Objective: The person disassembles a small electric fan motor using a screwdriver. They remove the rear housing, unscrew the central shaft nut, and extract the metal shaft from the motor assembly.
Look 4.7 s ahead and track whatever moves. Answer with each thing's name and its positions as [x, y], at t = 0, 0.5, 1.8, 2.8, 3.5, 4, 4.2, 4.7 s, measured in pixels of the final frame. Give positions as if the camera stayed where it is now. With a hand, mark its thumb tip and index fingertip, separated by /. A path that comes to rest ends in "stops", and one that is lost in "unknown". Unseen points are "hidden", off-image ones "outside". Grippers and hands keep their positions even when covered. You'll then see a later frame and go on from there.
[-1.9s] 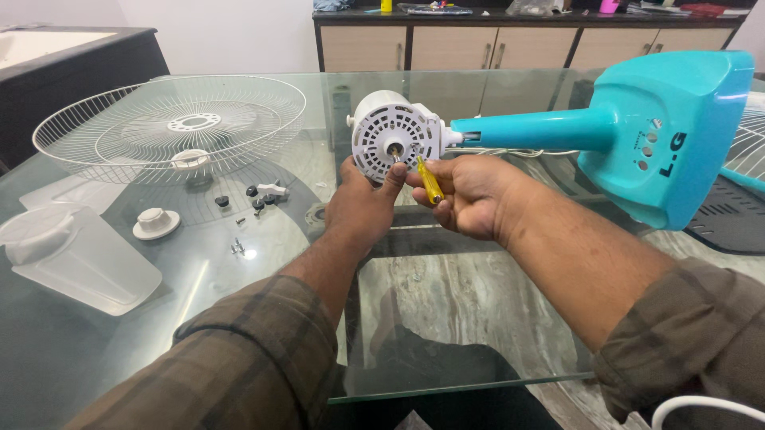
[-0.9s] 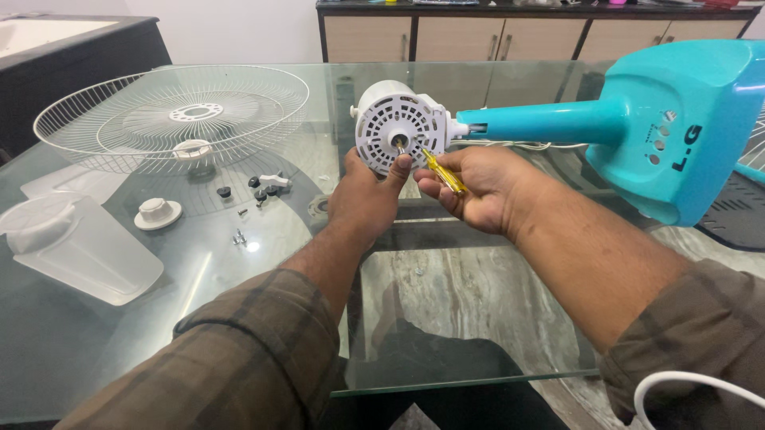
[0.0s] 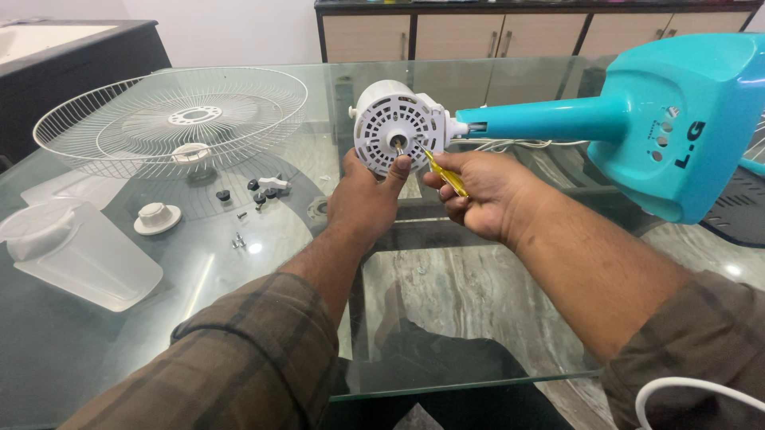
yellow-handled screwdriver: [442, 172] [444, 175] [465, 148] [473, 148] [474, 154] [433, 191] stops
left hand: [408, 155]/[360, 154] [410, 155]/[362, 154] [418, 166]/[365, 158] stops
right hand: [443, 158]/[432, 169] [441, 168]/[433, 176] [426, 138]/[424, 144] [429, 136]/[427, 138] [447, 143]/[440, 155] [425, 176]/[416, 188] [427, 174]/[417, 188] [432, 170]/[419, 183]

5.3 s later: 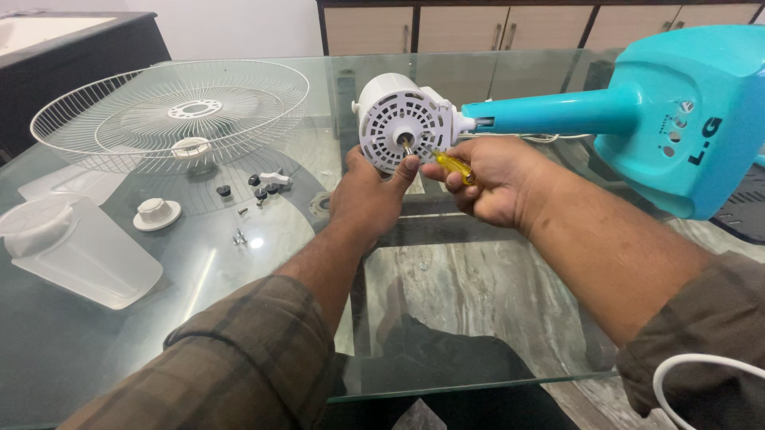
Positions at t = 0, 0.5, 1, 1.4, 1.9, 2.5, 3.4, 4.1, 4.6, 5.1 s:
yellow-handled screwdriver: [449, 162] [447, 176] [448, 175] [448, 175] [450, 175] [457, 182] [442, 131] [500, 140] [497, 130] [485, 101]
turquoise table fan body with white motor: [578, 112] [579, 114] [579, 115] [580, 114] [581, 115] [580, 113] [567, 118] [568, 116] [563, 120] [574, 129]
left hand: [418, 158]/[365, 151] [420, 157]/[366, 152] [420, 156]/[368, 155] [421, 157]/[367, 153] [421, 156]/[367, 152] [420, 155]/[367, 152] [430, 160]/[368, 153] [433, 153]/[349, 144] [399, 103]/[344, 126] [386, 95]/[337, 107]
right hand: [455, 149]/[438, 154] [439, 157]/[434, 163] [439, 156]/[435, 162] [440, 157]/[437, 162] [447, 155]/[433, 168] [443, 165]/[445, 174] [432, 139]/[440, 127] [473, 137]/[481, 146] [466, 123]/[464, 131] [441, 97]/[453, 97]

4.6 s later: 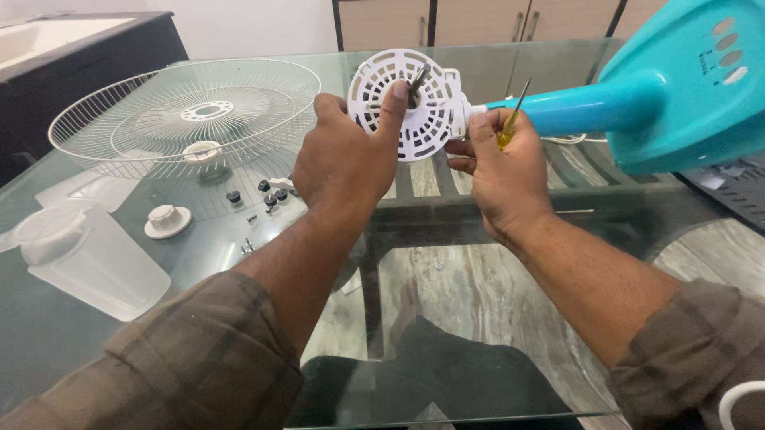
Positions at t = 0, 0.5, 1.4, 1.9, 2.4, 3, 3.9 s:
yellow-handled screwdriver: [512, 119] [497, 87] [561, 99] [499, 92] [555, 112] [493, 99] [479, 88]
turquoise table fan body with white motor: [586, 106] [599, 116] [614, 112] [600, 109] [604, 112] [591, 115] [595, 116]
left hand: [402, 92]/[345, 119] [388, 83]/[338, 98] [379, 92]/[351, 107] [380, 92]/[361, 92] [381, 94]/[369, 97] [379, 88]/[362, 111] [382, 89]/[363, 113]
right hand: [477, 112]/[475, 121] [448, 84]/[462, 83] [535, 98]/[546, 93] [447, 99]/[455, 93] [520, 104]/[530, 99] [446, 106]/[454, 100] [436, 104]/[442, 95]

